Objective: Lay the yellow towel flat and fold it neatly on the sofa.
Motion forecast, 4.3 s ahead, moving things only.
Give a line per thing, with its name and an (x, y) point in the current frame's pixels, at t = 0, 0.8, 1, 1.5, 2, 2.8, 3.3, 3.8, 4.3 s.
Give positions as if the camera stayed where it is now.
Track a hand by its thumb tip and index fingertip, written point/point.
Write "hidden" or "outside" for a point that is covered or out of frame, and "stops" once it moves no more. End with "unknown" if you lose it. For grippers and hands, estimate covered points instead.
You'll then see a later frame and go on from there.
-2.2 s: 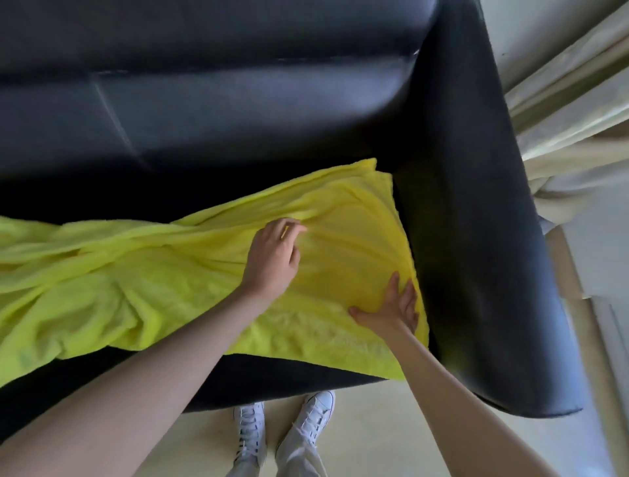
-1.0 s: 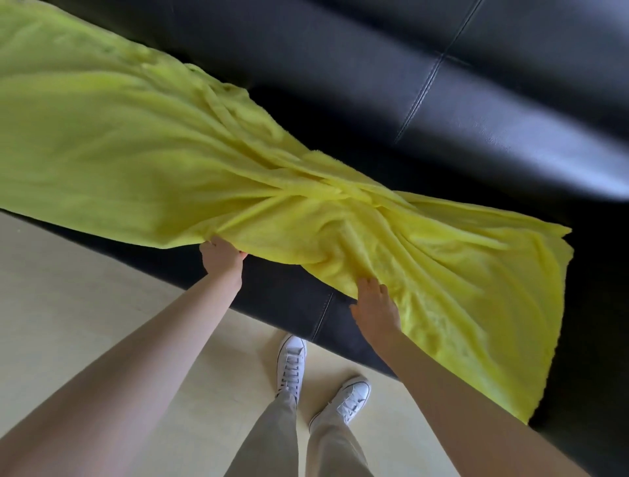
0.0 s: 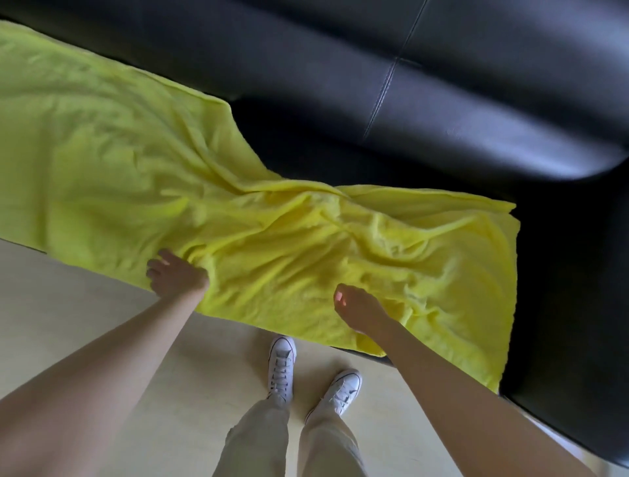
yellow towel: (255, 236) (285, 229) (281, 228) (282, 210) (285, 208) (297, 222) (317, 241) (346, 246) (354, 254)
left hand: (194, 269)/(157, 256) (273, 171)/(285, 170) (259, 181)/(270, 171) (266, 155)/(262, 144) (279, 119)/(269, 110) (291, 179)/(272, 143) (374, 192)/(377, 167) (402, 199)/(400, 168) (415, 211)/(413, 179)
right hand: (339, 298)/(337, 300) (367, 192)/(362, 177) (372, 175)/(370, 176) (403, 155)/(405, 161) (393, 165)/(397, 160) (385, 194)/(385, 182) (441, 208)/(451, 185) (494, 210)/(500, 207) (510, 226)/(526, 219)

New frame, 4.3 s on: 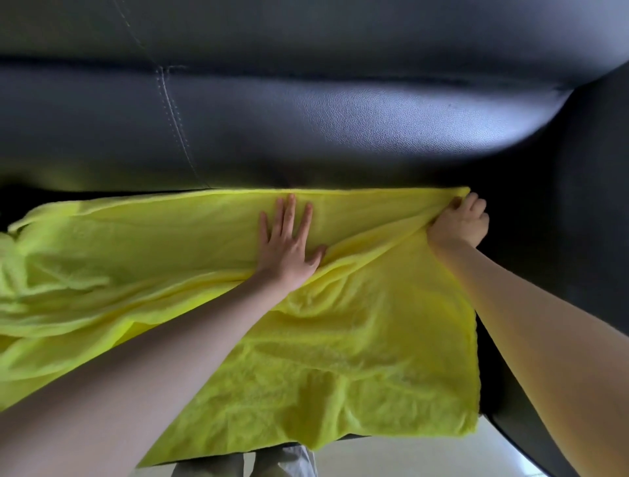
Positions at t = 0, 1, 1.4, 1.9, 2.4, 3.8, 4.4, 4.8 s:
yellow towel: (265, 329) (227, 331) (206, 333) (201, 331) (196, 328) (236, 282) (293, 328) (296, 327)
left hand: (323, 245)/(308, 202) (289, 273)/(269, 265) (244, 272)/(226, 258) (183, 228)/(174, 213) (170, 222)/(166, 211) (349, 277)/(326, 215) (357, 285)/(328, 221) (360, 283)/(330, 220)
right hand: (447, 216)/(465, 199) (361, 250)/(355, 228) (373, 242)/(378, 226) (356, 255)/(361, 253) (368, 222)/(373, 224) (464, 226)/(457, 210) (481, 208)/(478, 188) (474, 209)/(492, 187)

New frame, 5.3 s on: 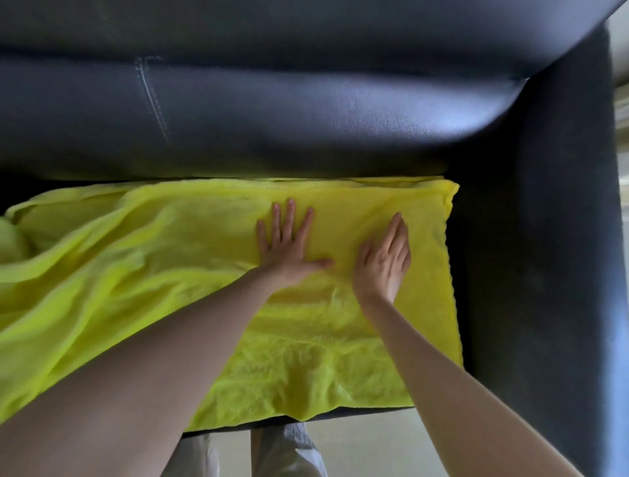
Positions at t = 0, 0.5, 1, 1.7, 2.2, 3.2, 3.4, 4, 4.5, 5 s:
yellow towel: (226, 270) (96, 317) (34, 326) (43, 314) (55, 309) (23, 318) (37, 311) (23, 310) (21, 309) outside
left hand: (333, 260)/(310, 208) (155, 299)/(166, 269) outside outside outside outside outside outside outside outside
right hand: (373, 238)/(402, 217) (210, 275)/(215, 239) (64, 249)/(76, 230) (77, 224)/(86, 197) (80, 213)/(87, 191) (104, 189)/(107, 182) (103, 201)/(102, 178) (97, 231)/(100, 201) (28, 245)/(58, 201) (33, 245)/(68, 215)

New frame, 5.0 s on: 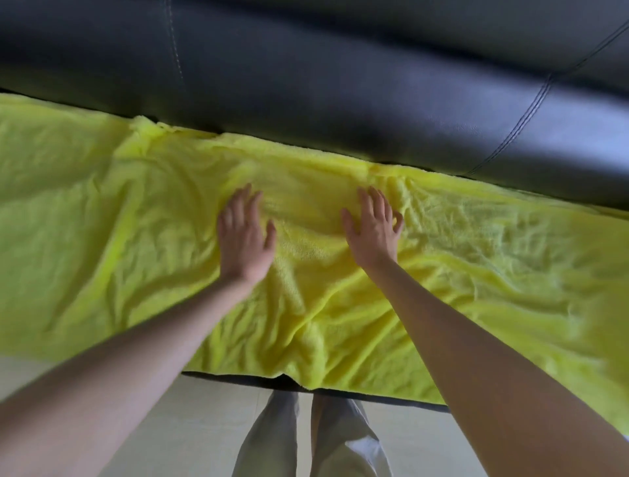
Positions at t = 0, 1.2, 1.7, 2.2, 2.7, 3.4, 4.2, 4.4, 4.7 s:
yellow towel: (300, 261) (329, 290) (329, 292) (363, 311) (459, 314) (496, 328) (393, 306) (396, 301) (370, 286)
left hand: (269, 220)/(256, 193) (268, 395)/(273, 389) (272, 401)/(270, 384) (372, 398)/(382, 385) (512, 433)/(527, 415) (537, 422)/(534, 414) (452, 294)/(439, 268) (369, 237)/(360, 208) (345, 207)/(326, 173)
right hand: (345, 209)/(361, 188) (426, 399)/(426, 393) (423, 420)/(420, 411) (485, 392)/(480, 386) outside (624, 403)/outside (506, 301)/(515, 266) (450, 254)/(461, 218) (419, 224)/(431, 196)

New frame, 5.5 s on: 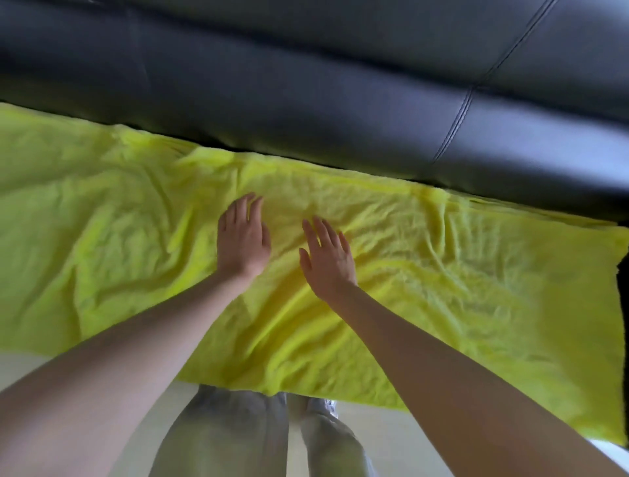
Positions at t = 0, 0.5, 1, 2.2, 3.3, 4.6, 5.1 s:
yellow towel: (285, 275) (201, 259) (135, 243) (173, 250) (98, 236) (53, 238) (77, 234)
left hand: (261, 223)/(258, 199) (114, 170)/(121, 151) (76, 169)/(77, 123) (144, 157)/(170, 146) outside outside outside
right hand: (303, 248)/(307, 218) (208, 190)/(206, 174) (146, 170)/(153, 140) (204, 188)/(226, 166) outside outside outside/(11, 168)

